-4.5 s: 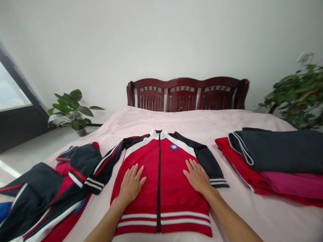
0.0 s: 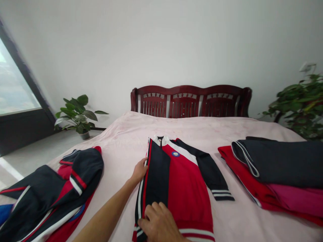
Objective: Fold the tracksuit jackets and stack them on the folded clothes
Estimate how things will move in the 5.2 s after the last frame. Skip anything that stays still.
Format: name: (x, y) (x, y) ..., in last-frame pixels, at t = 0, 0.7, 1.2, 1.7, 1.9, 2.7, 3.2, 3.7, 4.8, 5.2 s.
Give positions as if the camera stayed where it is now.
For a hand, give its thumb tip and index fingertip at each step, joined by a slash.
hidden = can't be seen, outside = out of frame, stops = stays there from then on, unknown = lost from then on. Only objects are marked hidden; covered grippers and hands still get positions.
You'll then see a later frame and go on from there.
red, navy and white tracksuit jacket: (176, 185) (176, 184) (176, 185) (179, 187) (180, 188) (165, 185) (166, 180) (165, 178) (163, 184) (163, 184)
left hand: (148, 167)/(149, 157) (158, 169)/(157, 161) (165, 186)/(165, 173) (178, 167)/(177, 150) (184, 147)/(180, 136) (148, 119)/(149, 119) (161, 202)/(172, 199) (163, 202)/(177, 193) (165, 192)/(167, 177) (150, 226)/(158, 208)
right hand: (143, 228)/(144, 224) (165, 215)/(161, 206) (213, 179)/(212, 172) (211, 154)/(204, 150) (186, 141)/(178, 137) (174, 199)/(170, 192) (184, 172)/(181, 172) (176, 156)/(176, 150) (171, 200)/(167, 186) (173, 213)/(167, 199)

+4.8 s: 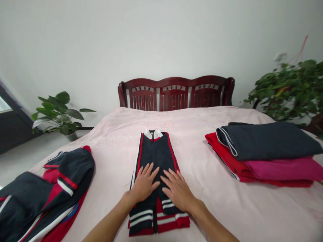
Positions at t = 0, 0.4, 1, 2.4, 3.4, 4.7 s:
red, navy and white tracksuit jacket: (157, 173) (157, 173) (156, 175) (156, 168) (156, 168) (156, 160)
left hand: (158, 180)/(159, 167) (145, 211)/(152, 194) (129, 209)/(140, 201) (141, 150)/(138, 146) (121, 194)/(134, 178) (152, 155)/(153, 148)
right hand: (163, 186)/(160, 174) (166, 197)/(160, 186) (181, 202)/(168, 196) (168, 147)/(168, 144) (188, 185)/(176, 172) (157, 155)/(157, 147)

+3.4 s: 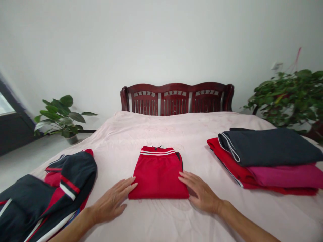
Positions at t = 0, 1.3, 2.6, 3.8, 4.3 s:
red, navy and white tracksuit jacket: (158, 173) (158, 164) (183, 202) (279, 140) (273, 138)
left hand: (123, 200)/(137, 183) (154, 160)/(155, 153) (153, 171)/(151, 160) (148, 188)/(148, 184) (147, 188)/(149, 185)
right hand: (192, 192)/(178, 177) (160, 160)/(159, 152) (182, 195)/(175, 190) (275, 147)/(271, 151) (240, 135)/(246, 133)

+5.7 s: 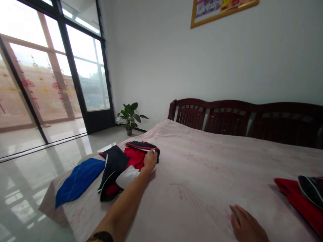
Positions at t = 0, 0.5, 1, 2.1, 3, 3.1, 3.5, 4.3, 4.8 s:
red, navy and white tracksuit jacket: (129, 165) (165, 179) (173, 176) (199, 132) (215, 187) (215, 187) (215, 183) (208, 183) (213, 184)
left hand: (156, 153)/(156, 152) (199, 224)/(202, 205) (134, 191)/(140, 169) (161, 93)/(160, 92) (182, 182)/(187, 168) (186, 185)/(190, 169) (195, 164)/(190, 169) (189, 159)/(188, 161) (210, 176)/(208, 181)
right hand: (234, 217)/(230, 208) (236, 216)/(232, 208) (211, 233)/(199, 206) outside (234, 197)/(233, 183) (232, 195)/(230, 184) (228, 177)/(226, 183) (230, 190)/(222, 182) (231, 192)/(222, 185)

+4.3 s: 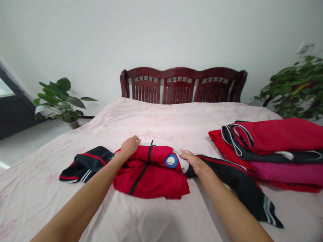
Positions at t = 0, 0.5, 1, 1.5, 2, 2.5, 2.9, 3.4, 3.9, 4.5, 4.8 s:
red, navy and white tracksuit jacket: (151, 171) (156, 174) (154, 176) (153, 176) (151, 178) (151, 178) (152, 178) (153, 178) (151, 176) (152, 142) (151, 149)
left hand: (141, 140)/(141, 142) (161, 152)/(161, 157) (160, 152)/(160, 158) (144, 164)/(141, 152) (143, 165)/(139, 158) (143, 173)/(146, 164) (148, 177)/(147, 170) (149, 176)/(147, 174) (125, 173)/(128, 160) (111, 99)/(108, 93) (120, 131)/(120, 133)
right hand: (179, 158)/(173, 152) (179, 160)/(173, 156) (178, 160)/(173, 155) (194, 184)/(179, 185) (151, 166)/(153, 163) (154, 173)/(157, 170) (157, 169)/(156, 169) (157, 165)/(157, 167) (169, 174)/(171, 161) (178, 107)/(177, 101) (182, 141)/(179, 138)

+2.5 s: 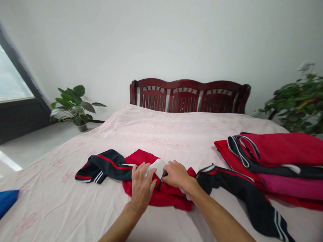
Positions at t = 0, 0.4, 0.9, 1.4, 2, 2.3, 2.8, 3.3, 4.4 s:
red, navy and white tracksuit jacket: (159, 184) (160, 183) (161, 183) (159, 181) (161, 148) (160, 155) (160, 156) (163, 169) (162, 177)
left hand: (153, 177)/(156, 169) (157, 182)/(157, 175) (157, 181)/(156, 179) (135, 176)/(138, 164) (129, 108)/(126, 102) (132, 136)/(131, 138) (134, 158)/(133, 156) (125, 184)/(117, 190) (146, 187)/(146, 173)
right hand: (163, 178)/(166, 175) (165, 174)/(165, 175) (166, 170)/(165, 173) (177, 180)/(179, 167) (187, 117)/(186, 112) (189, 148)/(186, 145) (184, 167)/(184, 165) (202, 177)/(200, 175) (194, 172)/(196, 163)

